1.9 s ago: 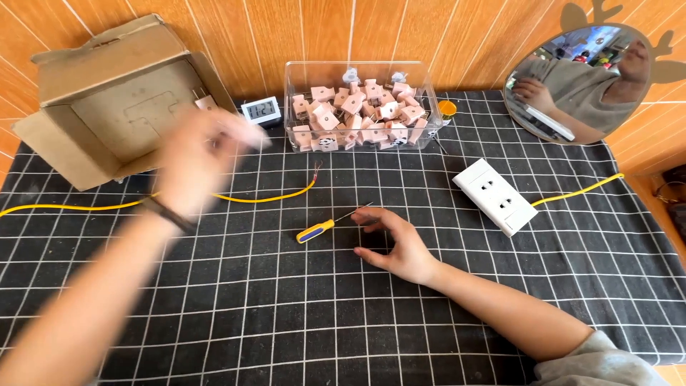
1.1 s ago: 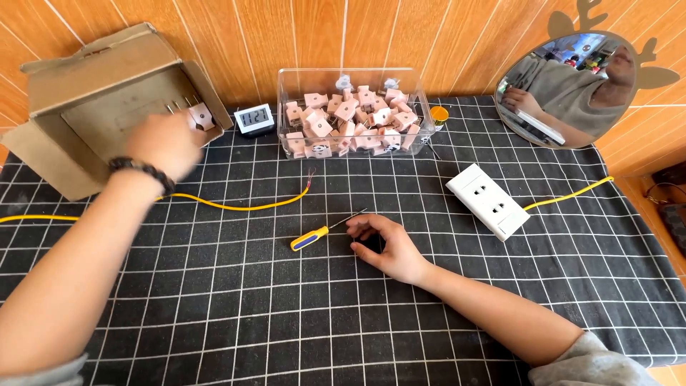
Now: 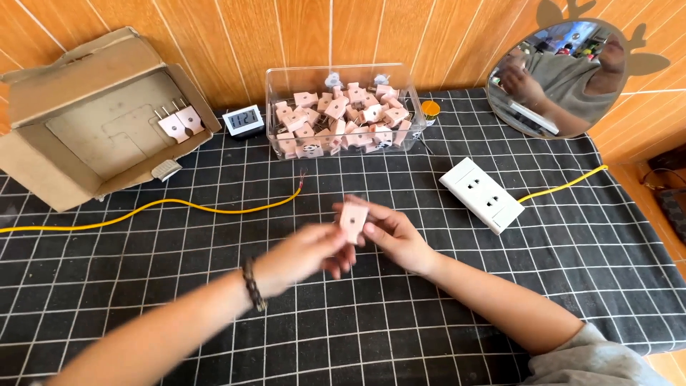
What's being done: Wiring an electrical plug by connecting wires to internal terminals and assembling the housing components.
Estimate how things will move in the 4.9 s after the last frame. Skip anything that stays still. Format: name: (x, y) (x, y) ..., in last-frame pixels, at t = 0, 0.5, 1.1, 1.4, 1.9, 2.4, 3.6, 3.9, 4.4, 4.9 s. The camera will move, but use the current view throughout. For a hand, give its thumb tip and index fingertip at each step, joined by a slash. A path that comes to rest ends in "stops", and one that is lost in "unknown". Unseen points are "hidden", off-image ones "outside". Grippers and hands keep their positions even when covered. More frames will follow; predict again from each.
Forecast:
pink plug body: (353, 221) (367, 200) (373, 195) (374, 193) (382, 191) (379, 197) stops
yellow-handled screwdriver: (313, 232) (316, 229) (317, 212) stops
left hand: (344, 231)/(354, 252) (305, 242)/(315, 222) (316, 219)/(326, 204) (316, 221)/(326, 207) (312, 216)/(324, 205) (304, 206)/(316, 202) (320, 219)/(322, 197) (309, 207)/(317, 211) (320, 219)/(325, 202) (315, 215)/(322, 198)
right hand: (364, 226)/(345, 195) (377, 197)/(358, 178) (386, 197)/(367, 179) (383, 195)/(370, 179) (385, 200)/(384, 180) (380, 205)/(381, 184) stops

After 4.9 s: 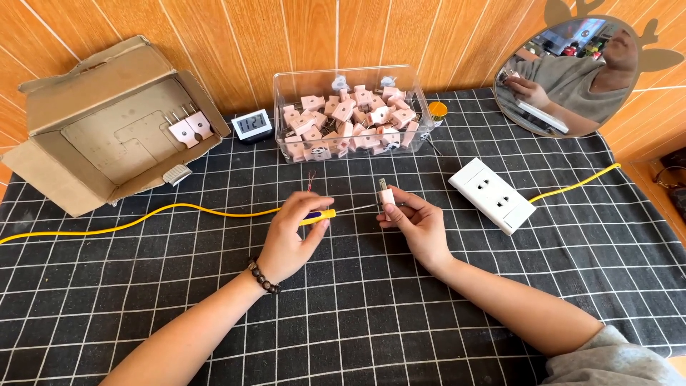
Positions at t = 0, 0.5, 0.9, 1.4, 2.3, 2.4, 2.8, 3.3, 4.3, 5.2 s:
pink plug body: (387, 199) (386, 200) (385, 200) (383, 198) (382, 193) (381, 193) (385, 193) (383, 196) (403, 175) (407, 179)
right hand: (387, 207)/(387, 189) (386, 207)/(386, 188) (386, 205)/(384, 189) (385, 204)/(384, 188) (384, 198)/(382, 183) (380, 203)/(381, 182) (381, 206)/(385, 183) (392, 186)/(377, 189) (386, 203)/(386, 197) (403, 187)/(403, 166)

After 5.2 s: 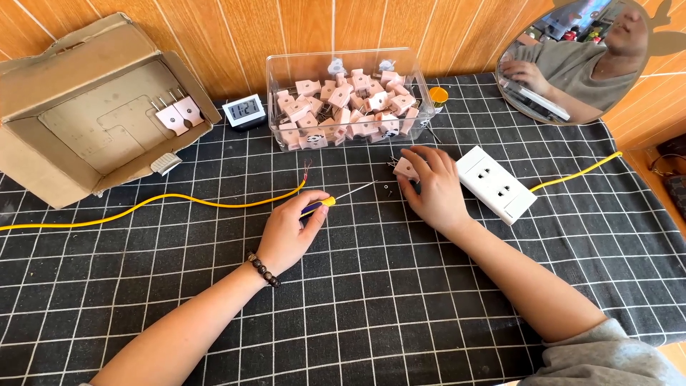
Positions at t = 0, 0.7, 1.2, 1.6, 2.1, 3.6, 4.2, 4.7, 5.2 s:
pink plug body: (406, 168) (364, 231) (363, 238) (363, 238) (363, 238) (365, 217) (414, 165) (420, 164) (426, 162)
pink plug cover half: hidden hidden (376, 207) (415, 159) (406, 171) stops
yellow-handled screwdriver: (326, 203) (311, 188) (305, 182) (306, 184) (309, 186) stops
left hand: (325, 208)/(330, 197) (311, 195)/(313, 178) (301, 188)/(307, 178) (303, 189)/(307, 179) (306, 191)/(311, 181) stops
right hand: (402, 177)/(403, 155) (363, 242)/(354, 218) (387, 199)/(365, 205) (424, 151)/(417, 156) (382, 207)/(385, 185) (377, 207)/(377, 212) (429, 157)/(430, 167) (428, 163)/(430, 161) (380, 204)/(369, 174)

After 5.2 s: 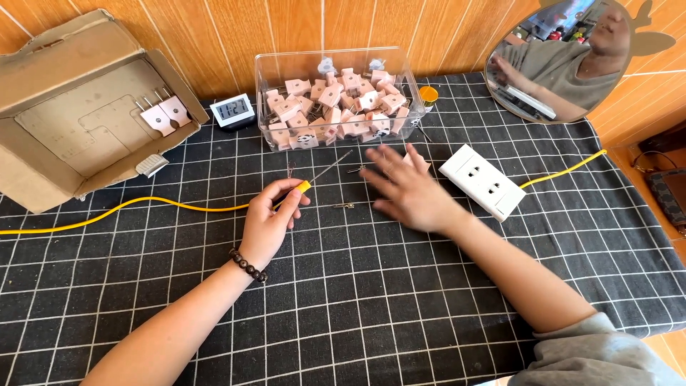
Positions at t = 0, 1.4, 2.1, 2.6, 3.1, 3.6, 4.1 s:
yellow-handled screwdriver: (302, 188) (305, 189) (307, 191) (322, 210) stops
metal plug prong: (356, 169) (351, 167) (375, 205) (386, 196) stops
left hand: (299, 193)/(304, 183) (301, 195)/(306, 184) (306, 195)/(309, 183) (326, 214)/(331, 201) (323, 212)/(333, 205) (330, 221)/(334, 206) (322, 209)/(328, 200)
right hand: (373, 203)/(361, 173) (346, 187)/(348, 159) (382, 201)/(378, 194) (391, 191)/(383, 188) (387, 195)/(382, 191) stops

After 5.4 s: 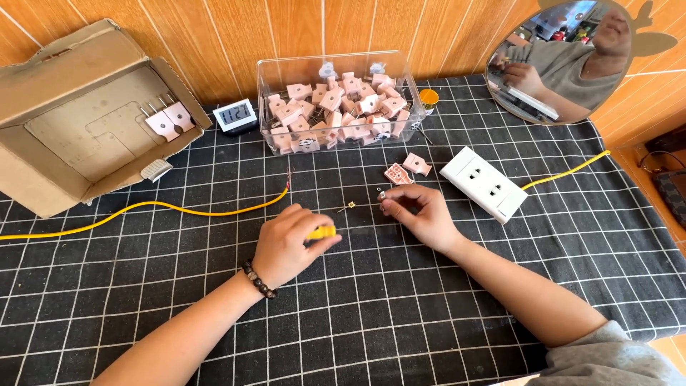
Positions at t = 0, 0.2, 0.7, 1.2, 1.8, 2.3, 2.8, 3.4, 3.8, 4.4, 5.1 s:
yellow-handled screwdriver: (324, 232) (331, 246) (336, 247) (344, 269) (324, 224) (324, 216) (323, 217) (323, 220) (323, 218) (324, 221) (321, 214)
metal plug prong: (382, 196) (378, 202) (371, 215) stops
metal plug prong: (349, 206) (349, 206) (350, 210) (362, 227) (384, 205) (385, 201) (386, 201) (384, 203) (385, 201) stops
left hand: (337, 235)/(332, 223) (339, 238)/(341, 227) (338, 251)/(345, 219) (357, 265)/(362, 236) (332, 226)/(335, 213) (324, 220)/(332, 209) (321, 220)/(330, 211) (321, 218)/(328, 213) (326, 223)/(332, 202) (319, 215)/(328, 214) (325, 216)/(326, 206)
right hand: (384, 204)/(383, 199) (382, 207)/(379, 203) (376, 216)/(373, 211) (373, 226)/(369, 225) (384, 200)/(381, 198) (389, 196)/(382, 194) (390, 197)/(385, 194) (387, 202)/(384, 200) (389, 199)/(386, 196) stops

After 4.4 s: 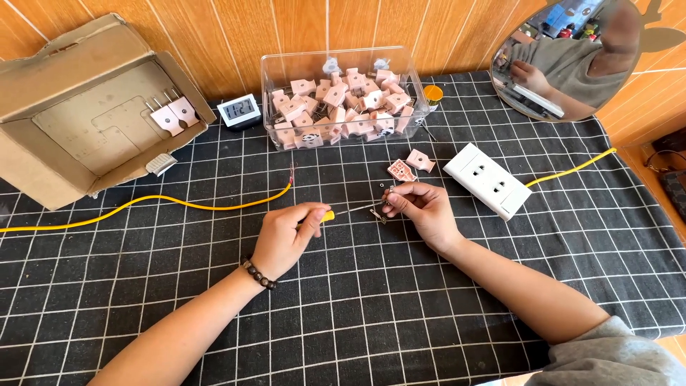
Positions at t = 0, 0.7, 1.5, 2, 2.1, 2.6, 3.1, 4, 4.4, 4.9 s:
yellow-handled screwdriver: (326, 217) (323, 209) (326, 214) (325, 214) (326, 215) (349, 250) (345, 255) stops
yellow cable with stripped end: (155, 196) (155, 196) (155, 196) (155, 196) (155, 196) (155, 196) (154, 199) (200, 237) (201, 234) (203, 227)
metal plug prong: (387, 197) (387, 194) (388, 197) (388, 195) (388, 195) (388, 191) (386, 191) (376, 212) (374, 220) (373, 224)
left hand: (321, 211)/(330, 209) (327, 211)/(328, 201) (328, 218)/(331, 209) (326, 216)/(331, 208) (325, 215)/(334, 209) (351, 254)/(353, 248) (278, 198)/(274, 196) (344, 236)/(348, 231) (342, 238)/(348, 233) (339, 241)/(346, 238)
right hand: (389, 195)/(387, 193) (390, 192)/(386, 189) (390, 193)/(387, 192) (391, 193)/(387, 191) (390, 193)/(387, 190) (391, 189)/(387, 187) (389, 190)/(386, 187) (384, 206)/(377, 202) (377, 215)/(371, 211) (377, 222)/(370, 215)

